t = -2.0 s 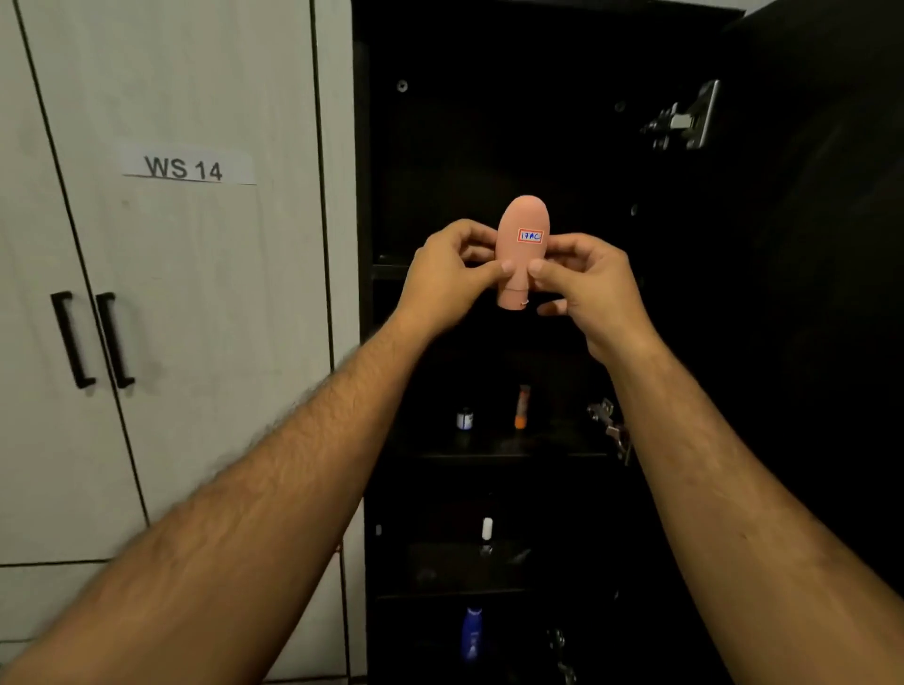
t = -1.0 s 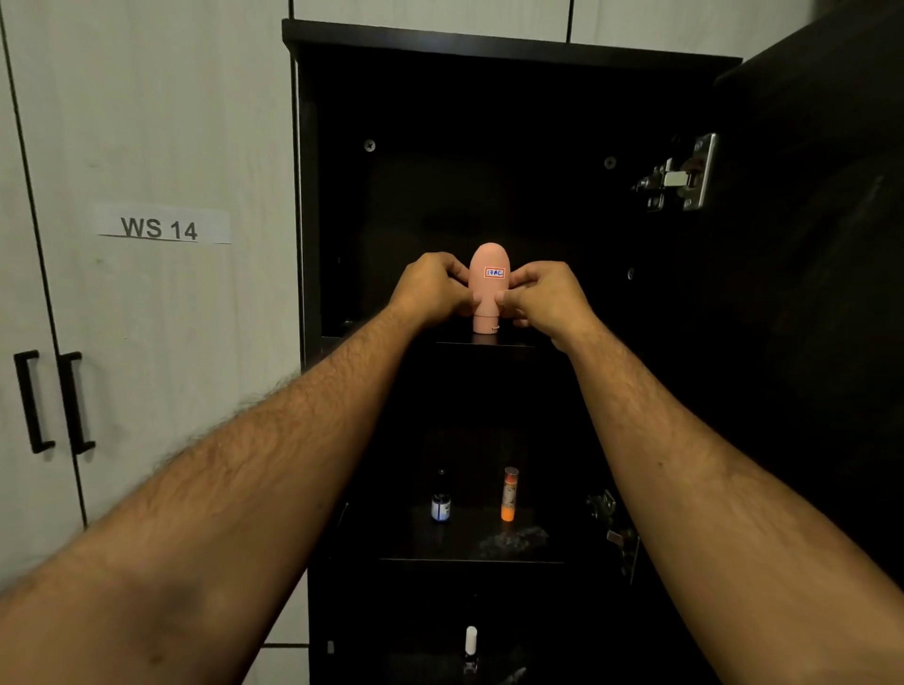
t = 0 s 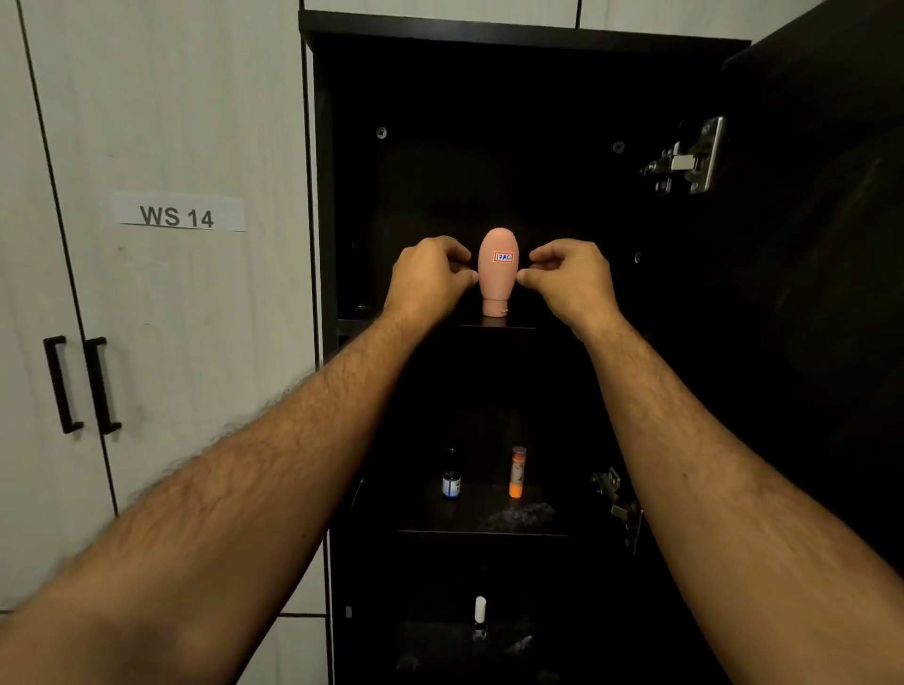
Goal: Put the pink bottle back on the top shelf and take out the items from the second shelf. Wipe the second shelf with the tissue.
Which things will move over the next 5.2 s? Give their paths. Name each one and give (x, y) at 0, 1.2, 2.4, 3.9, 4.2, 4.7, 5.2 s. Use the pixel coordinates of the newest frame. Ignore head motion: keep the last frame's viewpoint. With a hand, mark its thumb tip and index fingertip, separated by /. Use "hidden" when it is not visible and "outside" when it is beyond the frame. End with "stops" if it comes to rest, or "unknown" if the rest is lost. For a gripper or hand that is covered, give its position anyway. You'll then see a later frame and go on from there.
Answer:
blue nail polish bottle with black cap: (451, 479) (450, 477) (266, 573) outside outside outside hidden
orange lip balm tube: (517, 473) (517, 473) (333, 558) outside outside outside outside
left hand: (474, 270)/(467, 248) (455, 486)/(434, 451) (271, 590)/(269, 570) outside outside outside outside
right hand: (519, 271)/(532, 251) (514, 478)/(531, 460) (320, 574)/(327, 555) outside outside outside outside

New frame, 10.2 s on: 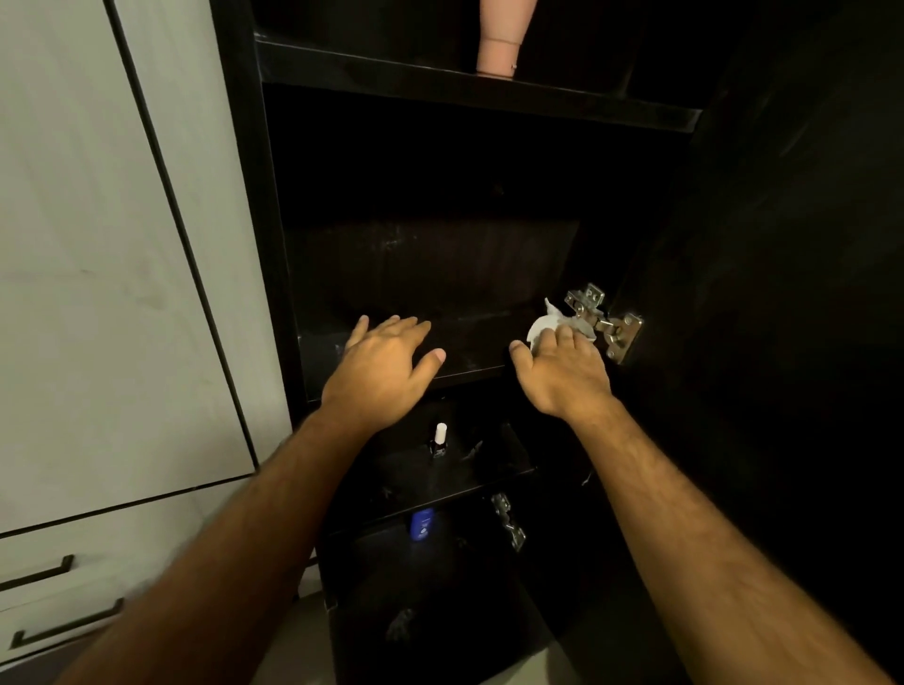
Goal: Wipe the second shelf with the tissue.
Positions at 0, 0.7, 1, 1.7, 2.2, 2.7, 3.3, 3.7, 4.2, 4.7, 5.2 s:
white tissue: (555, 326) (545, 317) (520, 320) (478, 324) (455, 331) (443, 343) (445, 345) (349, 343) (343, 344) (340, 335) (399, 354)
left hand: (439, 345)/(427, 314) (436, 346)/(423, 315) (437, 345)/(424, 315) (426, 380)/(397, 326) (396, 417)/(375, 348) (330, 410)/(258, 325) (327, 417)/(259, 337) (330, 423)/(265, 338) (314, 445)/(262, 346) (304, 439)/(252, 338) (303, 444)/(247, 348)
right hand: (517, 342)/(548, 337) (519, 338)/(541, 322) (505, 341)/(503, 344) (478, 345)/(463, 324) (440, 365)/(433, 335) (433, 375)/(423, 343) (435, 367)/(428, 341) (329, 379)/(327, 344) (326, 392)/(313, 347) (315, 401)/(304, 334) (399, 378)/(385, 353)

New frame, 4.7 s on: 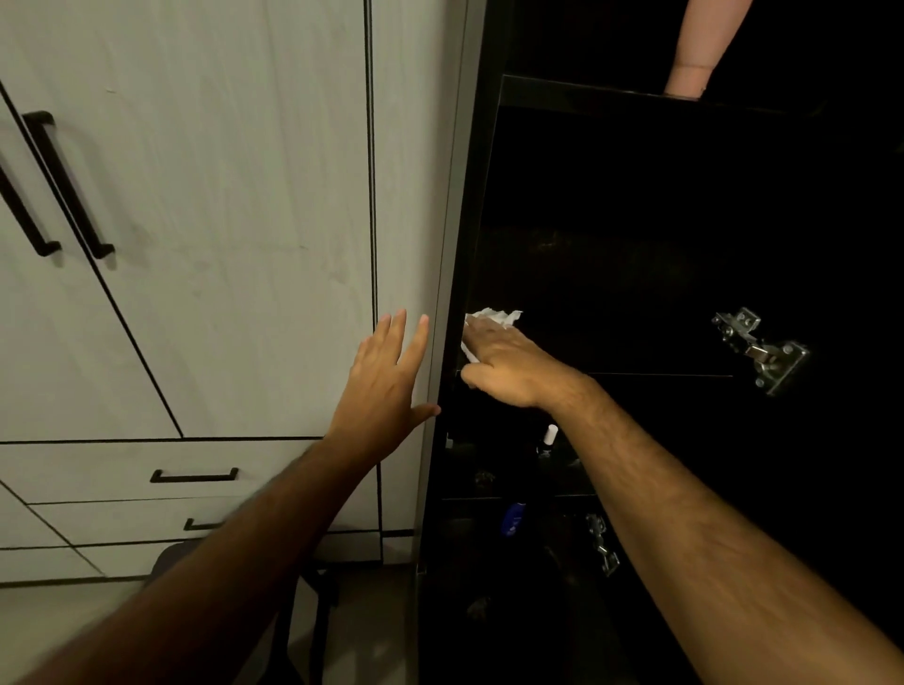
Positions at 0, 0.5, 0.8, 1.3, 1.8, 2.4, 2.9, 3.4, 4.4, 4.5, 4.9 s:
white tissue: (490, 322) (537, 347) (485, 345) (475, 372) (524, 377) (650, 380) (688, 344) (687, 331) (514, 332) (506, 325) (492, 336)
left hand: (444, 406)/(421, 313) (443, 410)/(415, 321) (439, 407)/(413, 325) (431, 403)/(415, 329) (467, 402)/(436, 329) (550, 401)/(539, 329) (582, 375)/(575, 302) (548, 355)/(540, 286) (455, 386)/(424, 308) (448, 383)/(419, 310) (451, 365)/(416, 299)
right hand: (462, 374)/(458, 317) (535, 367)/(522, 345) (450, 386)/(460, 336) (454, 381)/(454, 349) (509, 375)/(498, 344) (643, 379)/(626, 348) (688, 386)/(683, 341) (633, 318)/(670, 332) (507, 359)/(486, 331) (491, 356)/(479, 330) (485, 395)/(457, 332)

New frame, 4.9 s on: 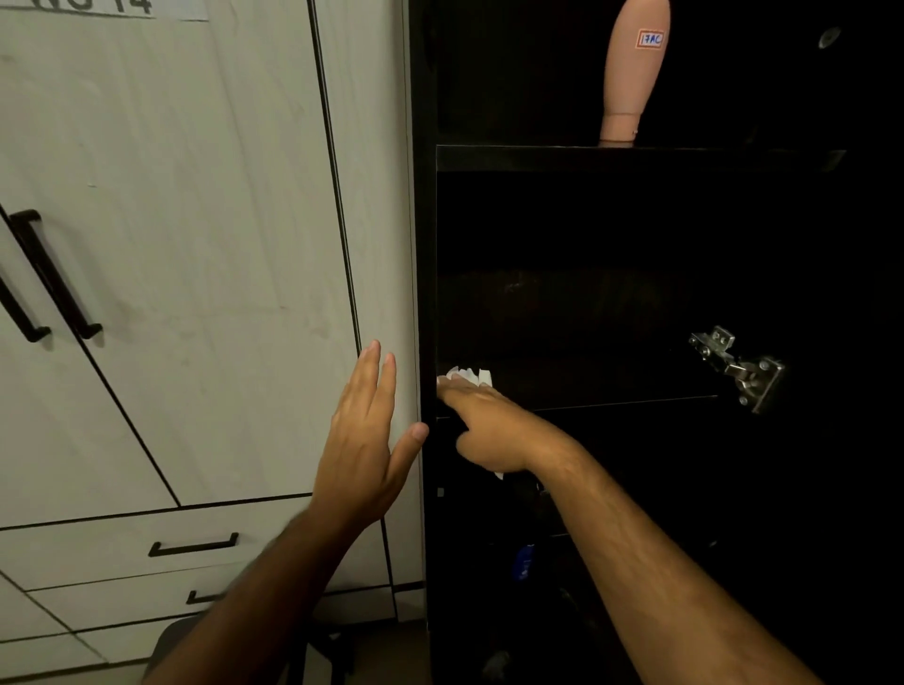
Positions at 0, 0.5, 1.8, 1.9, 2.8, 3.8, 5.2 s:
white tissue: (469, 379) (439, 389) (469, 310) (472, 302) (464, 269) (450, 228) (690, 240)
left hand: (424, 415)/(387, 352) (421, 361)/(374, 299) unknown
right hand: (467, 439)/(436, 377) (477, 322)/(425, 319) unknown

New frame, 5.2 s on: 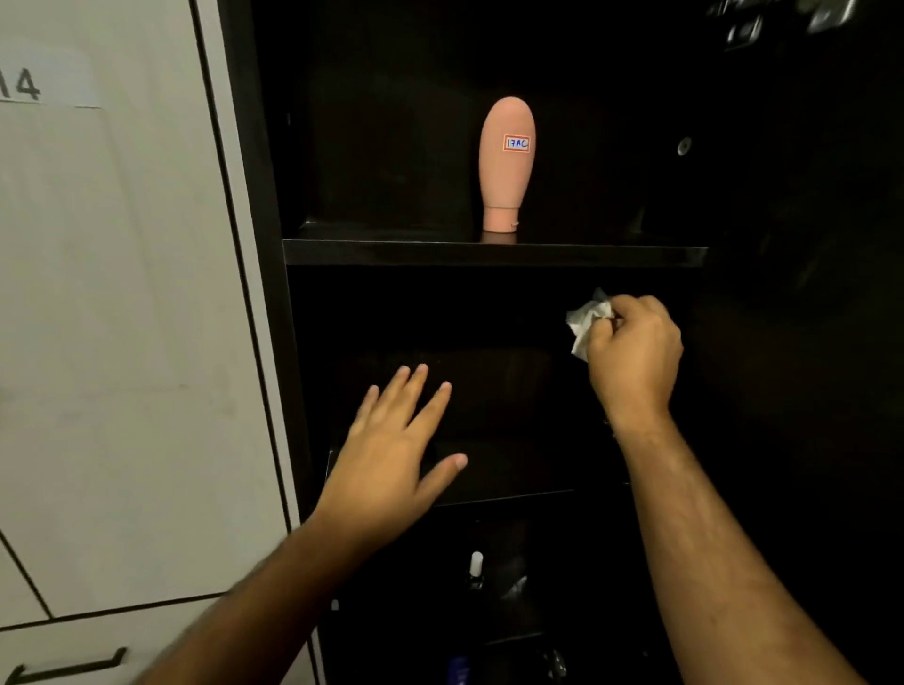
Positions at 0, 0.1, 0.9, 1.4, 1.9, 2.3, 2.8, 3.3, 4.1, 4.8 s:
white tissue: (588, 323) (589, 312) (585, 316) (545, 428) (605, 346) (551, 424) (557, 304) (522, 419) (548, 307) (523, 289)
left hand: (463, 449)/(447, 372) (478, 454)/(459, 378) (477, 485)/(472, 418) (473, 478)/(465, 416) (467, 470)/(460, 409) (467, 468)/(459, 409) (468, 467)/(460, 410) (470, 469)/(460, 412) (470, 469)/(462, 420) (470, 468)/(463, 425)
right hand: (613, 317)/(600, 316) (614, 305)/(608, 307) (595, 307)/(599, 305) (537, 383)/(550, 394) (544, 339)/(596, 329) (568, 424)/(575, 418) (577, 294)/(587, 289) (538, 414)/(534, 418) (552, 326)/(549, 313) (531, 309)/(531, 310)

